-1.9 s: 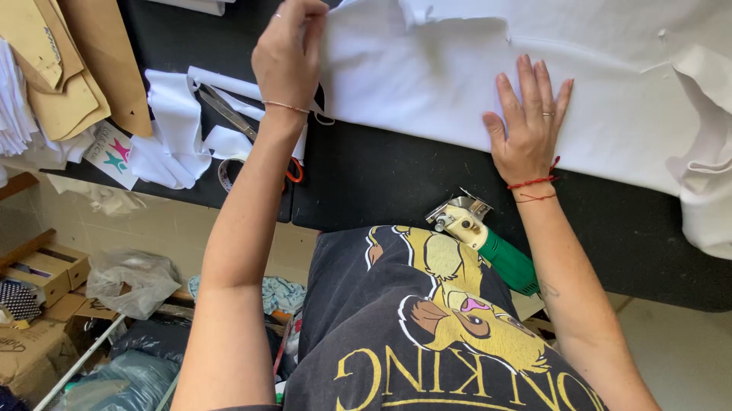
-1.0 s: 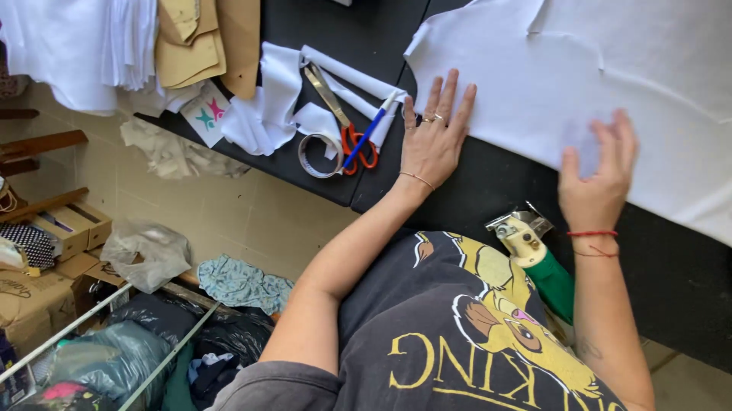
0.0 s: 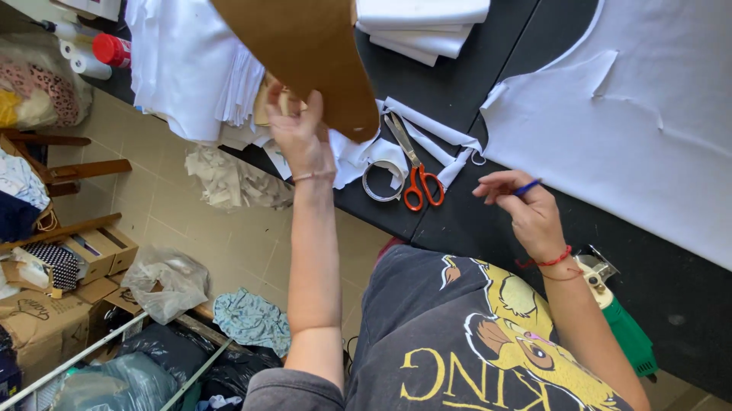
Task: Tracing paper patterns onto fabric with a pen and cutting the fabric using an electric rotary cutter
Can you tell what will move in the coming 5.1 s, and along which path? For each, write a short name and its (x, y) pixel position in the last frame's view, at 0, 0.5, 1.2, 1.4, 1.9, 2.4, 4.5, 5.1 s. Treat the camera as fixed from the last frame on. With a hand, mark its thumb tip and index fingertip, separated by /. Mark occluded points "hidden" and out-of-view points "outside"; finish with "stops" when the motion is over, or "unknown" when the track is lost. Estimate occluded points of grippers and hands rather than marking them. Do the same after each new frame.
brown paper pattern: (307, 51) (610, 183) (640, 183) (643, 180) (648, 182) (720, 150) outside outside
blue pen with white cap: (525, 188) outside outside outside outside outside outside outside
large white fabric sheet: (629, 126) (629, 126) (629, 126) (629, 126) (629, 126) (629, 126) outside (724, 184)
left hand: (317, 95)/(281, 83) (536, 175)/(523, 164) (519, 159)/(510, 119) (515, 158)/(514, 120) (513, 160)/(522, 130) (539, 116)/(538, 96) (562, 127)/(559, 117) (558, 96)/(599, 86)
right hand: (498, 195)/(481, 181) (704, 238)/outside outside outside outside outside outside outside

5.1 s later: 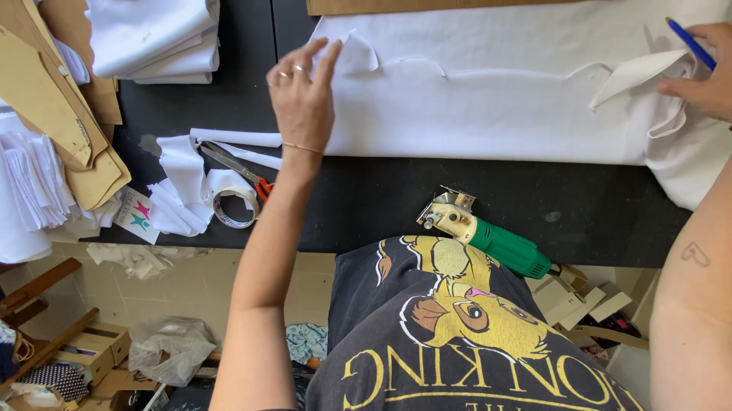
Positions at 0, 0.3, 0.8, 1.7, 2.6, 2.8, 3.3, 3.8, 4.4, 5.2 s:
brown paper pattern: (423, 5) (487, 10) (504, 67) (434, 136) (432, 134) (438, 132) (443, 129) (436, 127) (443, 125) (464, 126)
blue pen with white cap: (695, 47) (681, 60) (655, 85) (600, 125) (601, 129) (604, 130) (603, 130) (606, 129) (605, 130) (604, 139)
large white fabric sheet: (509, 82) (473, 94) (473, 94) (498, 52) (491, 45) (493, 47) (498, 43) (497, 43) (517, 45) (517, 45)
left hand: (314, 66)/(336, 42) (436, 134)/(432, 95) (293, 109)/(271, 81) (302, 104)/(288, 108) (309, 132)/(298, 120) (313, 133)/(314, 149) (326, 134)/(315, 135) (314, 128)/(268, 84) (335, 137)/(355, 124) (423, 157)/(403, 109)
right hand: (657, 86)/(690, 27) outside (628, 67)/(640, 67) (570, 139)/(582, 134) (568, 138)/(587, 134) (572, 140)/(589, 136) (572, 139)/(589, 135) (574, 137)/(590, 136) (575, 140)/(590, 138) (573, 142)/(589, 144)

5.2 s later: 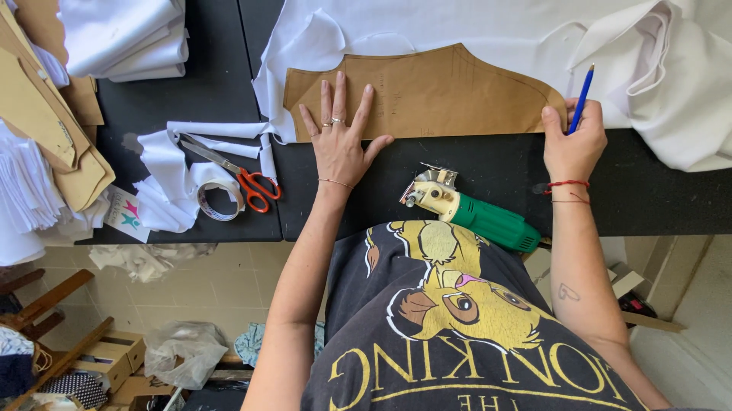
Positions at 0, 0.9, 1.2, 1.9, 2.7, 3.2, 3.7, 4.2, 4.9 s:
brown paper pattern: (426, 96) (411, 100) stops
blue pen with white cap: (580, 103) (521, 73) (513, 68) (600, 137) (394, 58) (506, 52) (331, 71) (389, 48) (313, 48)
left hand: (396, 135)/(370, 87) (483, 122)/(491, 78) (489, 110)/(491, 75) (525, 138)/(555, 113) (369, 113)/(363, 90) (381, 118)/(370, 84) (331, 121)/(281, 85) (322, 128)/(283, 93) (306, 135)/(277, 107)
right hand: (549, 109)/(565, 109) (501, 59)/(494, 58) (495, 56)/(492, 53) (584, 116)/(587, 115) (362, 62)/(361, 56) (471, 47)/(474, 47) (294, 76)/(291, 69) (351, 51)/(353, 52) (276, 64)/(279, 63)

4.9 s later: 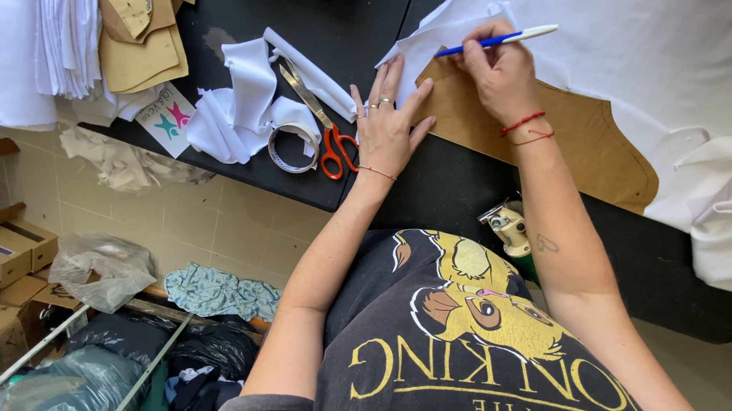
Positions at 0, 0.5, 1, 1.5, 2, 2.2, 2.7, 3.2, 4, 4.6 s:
brown paper pattern: (558, 139) (558, 139) (558, 139) (584, 173) (415, 111) (567, 214) (559, 360) outside outside hidden
blue pen with white cap: (495, 41) (461, 110) (468, 146) (598, 234) (591, 277) stops
left hand: (430, 122)/(428, 84) (383, 84)/(416, 79) (397, 79)/(419, 79) (451, 80)/(435, 74) (253, 169)/(234, 161) (326, 166)/(322, 156) (652, 315)/(656, 312) outside outside outside
right hand: (466, 43)/(468, 42) (443, 104)/(438, 98) (450, 147)/(446, 143) (605, 258)/(615, 249) (524, 275)/(558, 243) (709, 325)/(678, 246) outside outside outside outside

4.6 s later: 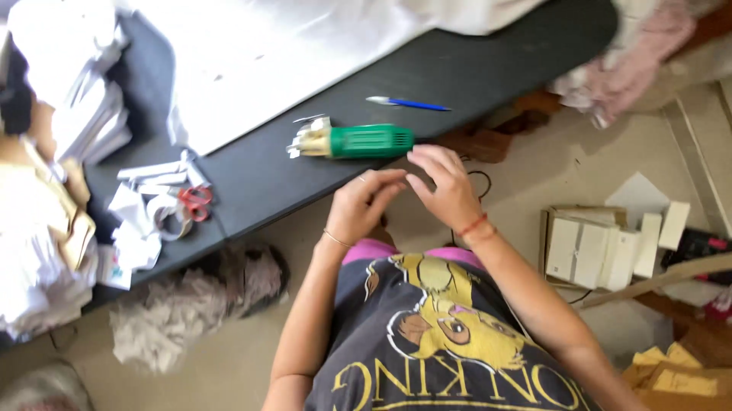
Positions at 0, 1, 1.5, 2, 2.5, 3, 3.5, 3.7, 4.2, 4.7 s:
green electric rotary cutter: (352, 140) (304, 80) (282, 64) (264, 43) (247, 28) (217, 45) (190, 65) (194, 48) (183, 57) (150, 94)
left hand: (398, 190)/(405, 176) (248, 111)/(231, 90) (252, 109)/(239, 91) (247, 107)/(235, 91) (244, 108)/(235, 96) (185, 158)/(177, 151) (183, 162)/(171, 152) (180, 165)/(171, 154) stops
right hand: (408, 174)/(406, 153) (315, 101)/(339, 70) (294, 84)/(318, 55) (282, 62)/(289, 38) (273, 47)/(272, 22) (245, 60)/(243, 34) (216, 80)/(214, 54) (222, 59)/(214, 37) (211, 55)/(202, 46) (181, 94)/(175, 80)

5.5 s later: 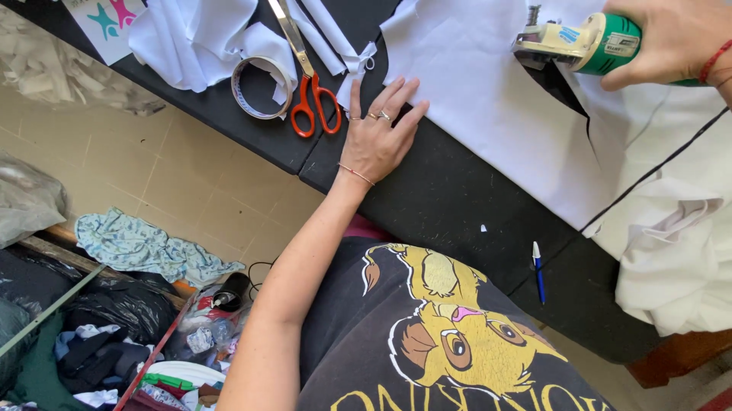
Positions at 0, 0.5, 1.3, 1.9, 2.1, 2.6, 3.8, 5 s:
green electric rotary cutter: (604, 46) (585, 45) (535, 43) (513, 23) (478, 142) (376, 161) (427, 115) (404, 82)
left hand: (415, 116)/(425, 104) (418, 114)/(426, 103) (422, 109)/(433, 98) (428, 109)/(434, 101) (405, 53)/(428, 39) (398, 68)/outside (392, 68)/outside (376, 57)/outside
right hand: (605, 86)/(614, 40) (589, 85)/(590, 36) (517, 72)/(545, 44) (481, 52)/(519, 14) (441, 146)/(479, 128) (353, 144)/(384, 163) (394, 111)/(437, 101) (391, 52)/(414, 92)

